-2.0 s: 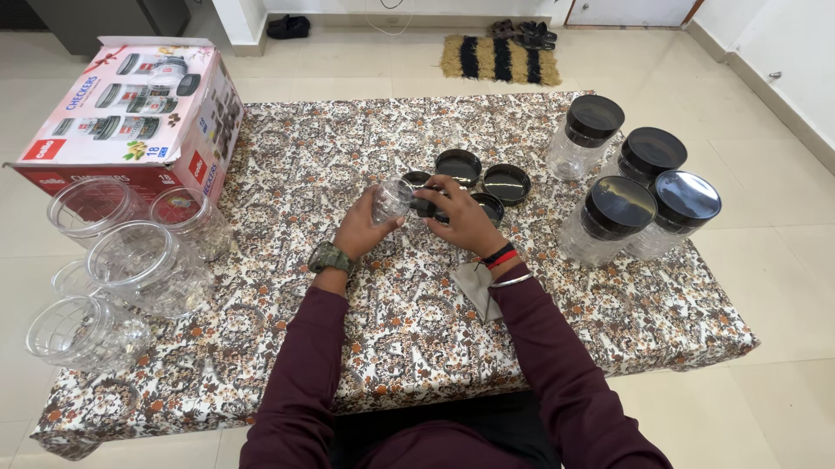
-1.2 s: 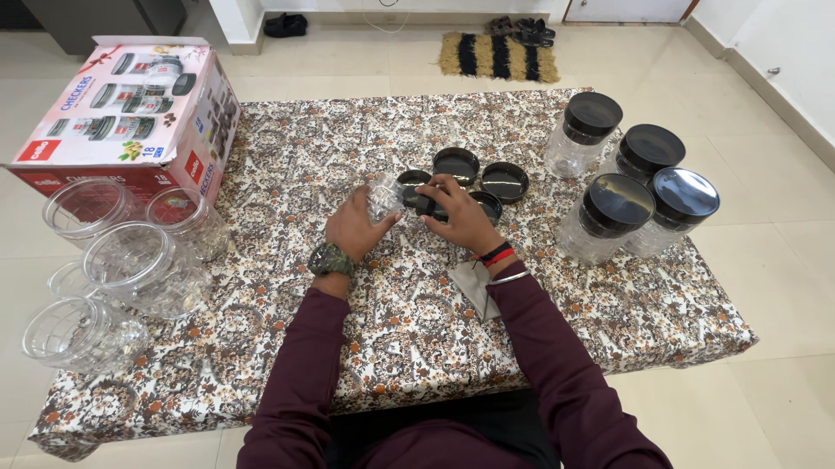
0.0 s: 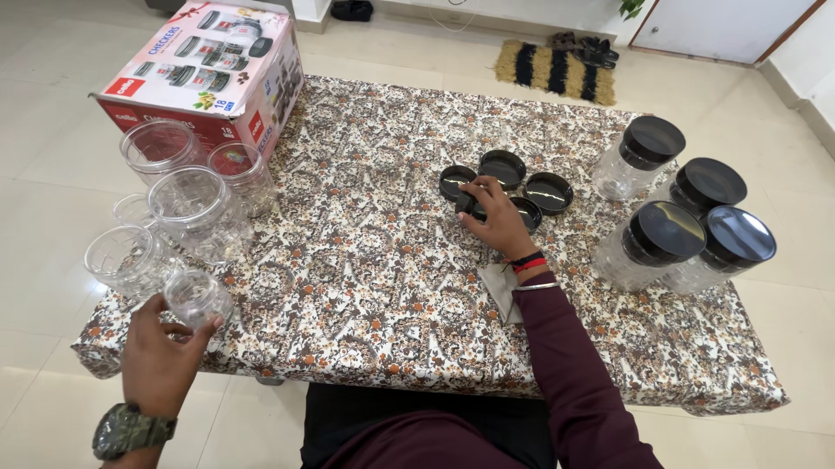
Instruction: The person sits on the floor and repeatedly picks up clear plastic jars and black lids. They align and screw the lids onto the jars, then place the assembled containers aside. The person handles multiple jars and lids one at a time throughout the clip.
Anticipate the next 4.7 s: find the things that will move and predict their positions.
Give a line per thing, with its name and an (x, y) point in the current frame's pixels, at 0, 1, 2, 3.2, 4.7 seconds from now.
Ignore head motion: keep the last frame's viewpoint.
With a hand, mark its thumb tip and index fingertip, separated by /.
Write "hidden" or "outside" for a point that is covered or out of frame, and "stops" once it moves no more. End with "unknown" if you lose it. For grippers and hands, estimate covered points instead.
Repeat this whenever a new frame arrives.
small clear plastic jar: (197, 298) (195, 276) stops
small black lid: (467, 203) (468, 203) (503, 181) (525, 179) (524, 180)
left hand: (220, 321)/(164, 294) (269, 288)/(263, 289) (442, 189)/(438, 193) (433, 186)/(432, 192) (423, 205)/(429, 199)
right hand: (460, 215)/(464, 187) (461, 215)/(464, 188) (491, 190)/(512, 186) (512, 184)/(530, 172) (511, 185)/(528, 173)

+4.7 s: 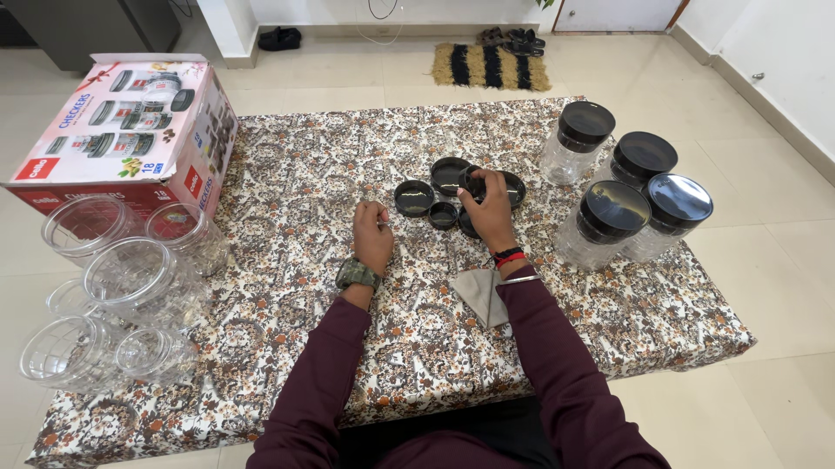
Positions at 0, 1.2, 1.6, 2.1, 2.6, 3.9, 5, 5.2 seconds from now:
small black lid: (472, 184) (472, 183) (479, 179) (503, 173) (511, 191) hidden hidden hidden
left hand: (380, 226)/(384, 220) (404, 218)/(396, 219) (408, 219)/(391, 225) (409, 222)/(396, 226) (399, 214)/(395, 217) (397, 210)/(393, 207) (385, 226)/(392, 208) (398, 213)/(393, 208)
right hand: (461, 191)/(474, 176) (461, 191)/(475, 176) (467, 188)/(481, 170) (494, 176)/(503, 159) (498, 200)/(514, 186) (486, 216)/(505, 192) (486, 201)/(506, 188) (487, 201)/(506, 187)

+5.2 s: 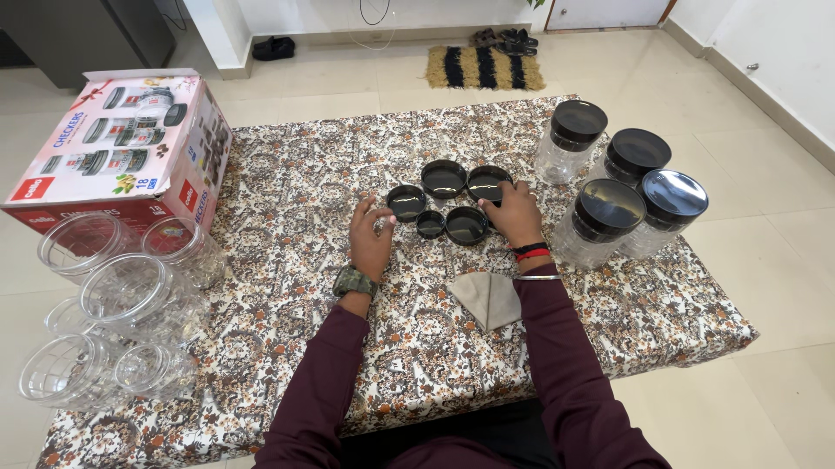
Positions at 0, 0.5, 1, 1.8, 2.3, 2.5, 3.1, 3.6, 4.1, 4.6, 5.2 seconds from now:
large black lid: (444, 180) (444, 180) (444, 180) (444, 180) (444, 180) (444, 180) (444, 180) (444, 180) (425, 167) stops
large black lid: (489, 185) (489, 185) (489, 185) (489, 185) (489, 185) (489, 185) (489, 185) (492, 177) (477, 173) (464, 180) (461, 187)
medium black lid: (466, 225) (466, 225) (466, 225) (466, 225) (466, 225) (466, 225) (461, 227) (460, 223) (457, 225) (447, 226) (439, 223)
left hand: (393, 219)/(388, 214) (391, 214)/(386, 222) (378, 230)/(385, 209) (392, 211)/(387, 227) (378, 230)/(387, 217) (384, 228)/(390, 219) (406, 225)/(393, 205) (437, 222)/(431, 180) (449, 222)/(449, 187) (435, 221)/(449, 194) (429, 220)/(439, 194)
right hand: (481, 203)/(501, 188) (480, 202)/(500, 187) (479, 202)/(498, 183) (473, 204)/(491, 183) (473, 205)/(490, 184) (474, 205)/(491, 182) (452, 225)/(466, 191) (452, 222)/(463, 188) (465, 211)/(462, 176) (462, 213)/(454, 185) (463, 202)/(462, 179)

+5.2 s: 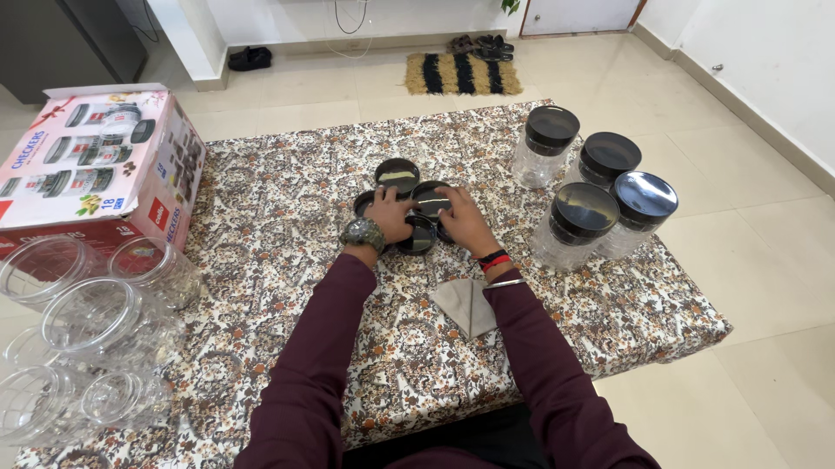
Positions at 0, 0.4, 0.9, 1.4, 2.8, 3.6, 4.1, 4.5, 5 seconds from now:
small black lid: hidden (445, 234) (438, 229) (440, 228) (288, 213) stops
medium black lid: (369, 207) (337, 212) (235, 218) (198, 217) stops
large black lid: (397, 177) (367, 183) (249, 184) (210, 182) stops
large black lid: (432, 201) (398, 211) (296, 190) (262, 184) stops
medium black lid: (416, 234) (372, 241) (285, 224) hidden (241, 216) (248, 217) stops
large clear plastic jar: (564, 242) (564, 242) (564, 242) (564, 242) (564, 242) (564, 242) (557, 244) (475, 206) (379, 221)
large black lid: (584, 210) (584, 210) (584, 210) (584, 210) (584, 210) (584, 210) (583, 208) (502, 185) (386, 188)
left hand: (407, 231)/(417, 205) (370, 230)/(379, 211) (274, 225)/(281, 202) (260, 204)/(251, 177) (267, 227)/(233, 213) (337, 228)/(316, 203) (399, 245)/(388, 223) (400, 240)/(375, 203) (393, 248)/(347, 189)
right hand: (440, 212)/(438, 189) (435, 214)/(435, 194) (428, 227)/(431, 213) (432, 238)/(436, 214) (301, 223)/(300, 200) (525, 199)/(554, 170) (540, 217)/(569, 185) (464, 202)/(499, 158) (358, 213)/(377, 163)

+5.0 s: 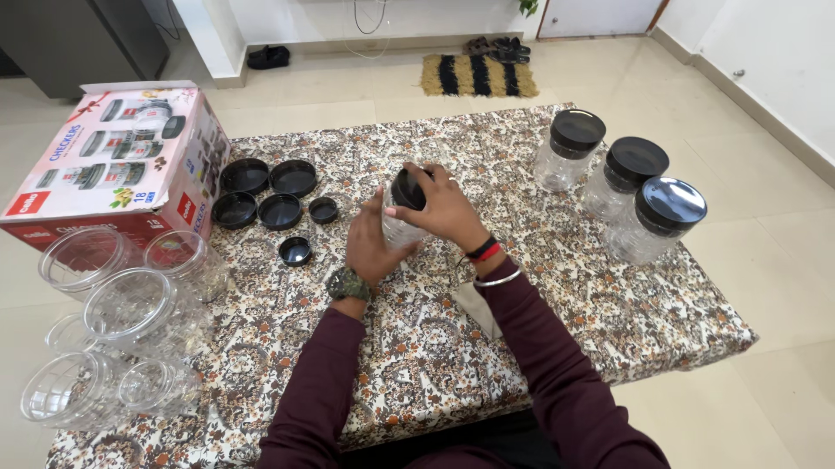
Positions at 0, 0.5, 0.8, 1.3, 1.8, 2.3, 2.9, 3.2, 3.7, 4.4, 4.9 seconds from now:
large black lid: (415, 189) (433, 206) (429, 205) (429, 206) (423, 205) (429, 206) (430, 207) (428, 206) (432, 210) (466, 143) (391, 192)
left hand: (420, 248)/(377, 189) (421, 248)/(396, 194) (420, 246)/(392, 195) (420, 248)/(392, 195) (417, 249)/(387, 193) (420, 249)/(391, 193) (421, 251)/(393, 194) (421, 249)/(392, 194) (419, 252)/(394, 197) (418, 245)/(381, 193) (423, 248)/(380, 197)
right hand: (390, 212)/(409, 164) (417, 215)/(428, 172) (414, 218)/(420, 173) (415, 223)/(415, 177) (408, 215)/(405, 180) (412, 212)/(413, 172) (416, 216)/(425, 170) (417, 229)/(412, 173) (424, 232)/(418, 177) (462, 152)/(490, 132) (413, 208)/(416, 191)

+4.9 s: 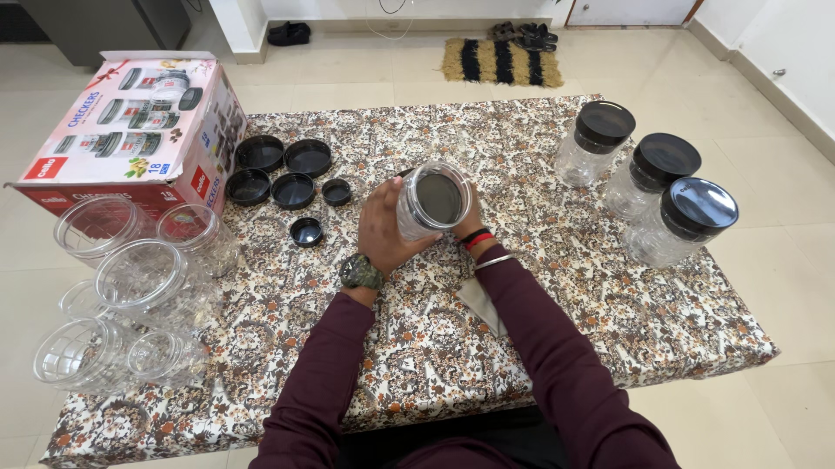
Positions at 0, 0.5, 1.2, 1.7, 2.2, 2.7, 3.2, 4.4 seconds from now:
large clear plastic jar: (428, 205) (416, 196) (406, 188) (409, 196) (422, 198) (430, 182) (433, 179) (419, 172)
large black lid: (407, 176) (377, 170) (356, 167) stops
medium clear jar with black lid: (434, 201) (424, 192) (415, 184) (417, 196) (431, 206) (440, 197) (441, 196) (452, 191)
left hand: (438, 236)/(397, 181) (434, 225)/(381, 177) (424, 216)/(370, 175) (413, 224)/(394, 179) (403, 215)/(439, 194) (430, 208)/(463, 186) (418, 196)/(455, 169) (413, 204)/(437, 151)
right hand: (429, 194)/(433, 177) (418, 182)/(401, 166) (422, 154)/(409, 151) (469, 177)/(461, 162) (478, 189)/(448, 183) (489, 190)/(448, 184) (482, 190)/(447, 184) (488, 179)/(463, 180)

